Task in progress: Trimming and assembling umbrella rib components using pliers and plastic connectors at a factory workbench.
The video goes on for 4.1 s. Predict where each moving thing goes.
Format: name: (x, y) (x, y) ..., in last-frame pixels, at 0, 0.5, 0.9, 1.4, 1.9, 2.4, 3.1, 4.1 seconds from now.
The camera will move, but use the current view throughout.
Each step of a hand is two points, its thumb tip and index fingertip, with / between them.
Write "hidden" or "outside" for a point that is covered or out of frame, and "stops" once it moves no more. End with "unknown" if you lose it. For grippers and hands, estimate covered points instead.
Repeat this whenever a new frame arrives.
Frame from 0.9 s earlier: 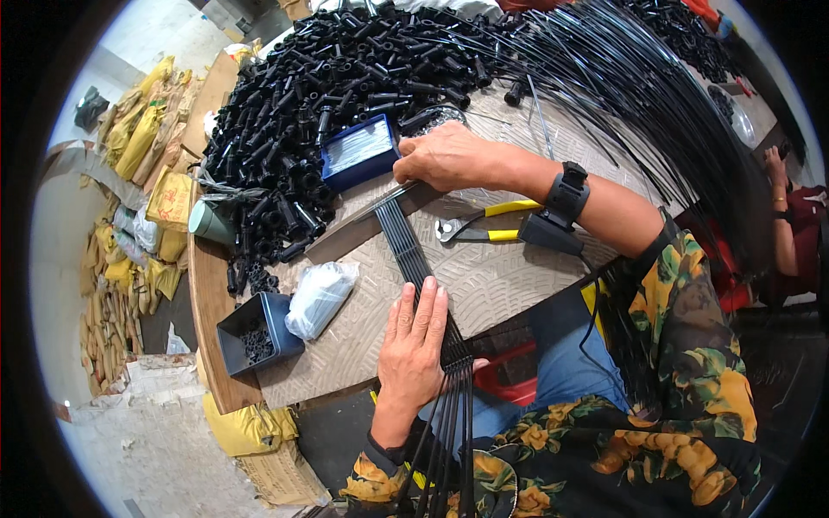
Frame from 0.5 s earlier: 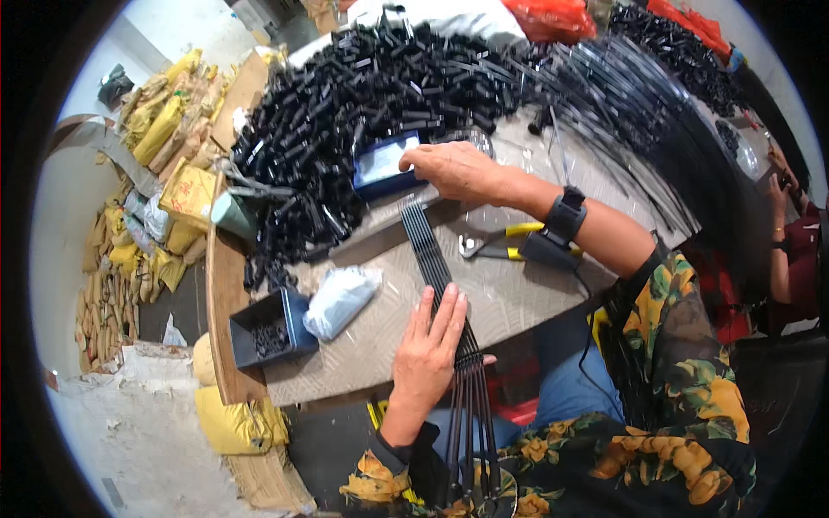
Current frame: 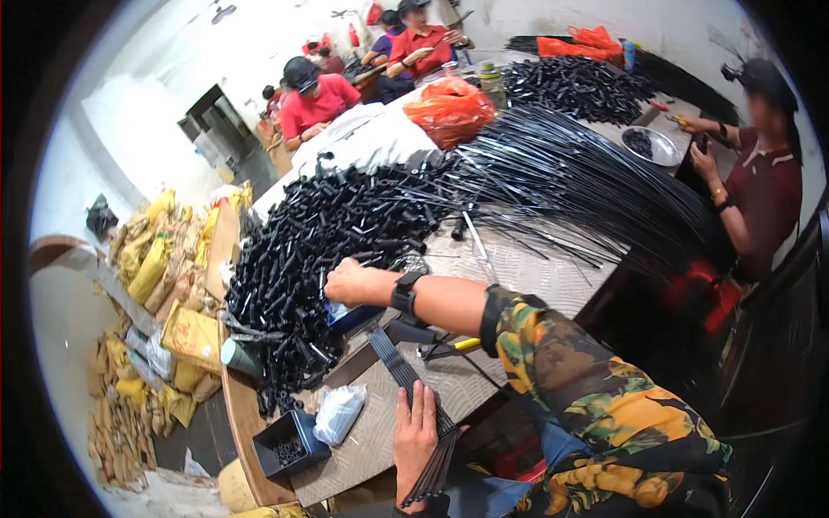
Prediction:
bundle of black umbrella ribs: (438, 420) (438, 429) (430, 433) (431, 471) (428, 467) (417, 456) (426, 450) (624, 415)
short thin metal wire: hidden hidden (480, 447) hidden hidden hidden (439, 463) hidden
left hand: (463, 425)/(427, 391) (457, 432)/(422, 397) (464, 462)/(408, 393) (428, 449)/(421, 421) (424, 444)/(415, 418) (455, 459)/(431, 429) (452, 462)/(427, 435) (548, 438)/(533, 433)
right hand: (348, 298)/(346, 295) (339, 302)/(333, 295) (497, 422)/(486, 430) (453, 422)/(428, 446) (458, 424)/(423, 441) (463, 450)/(426, 461) (457, 444)/(406, 462) (790, 283)/(794, 272)

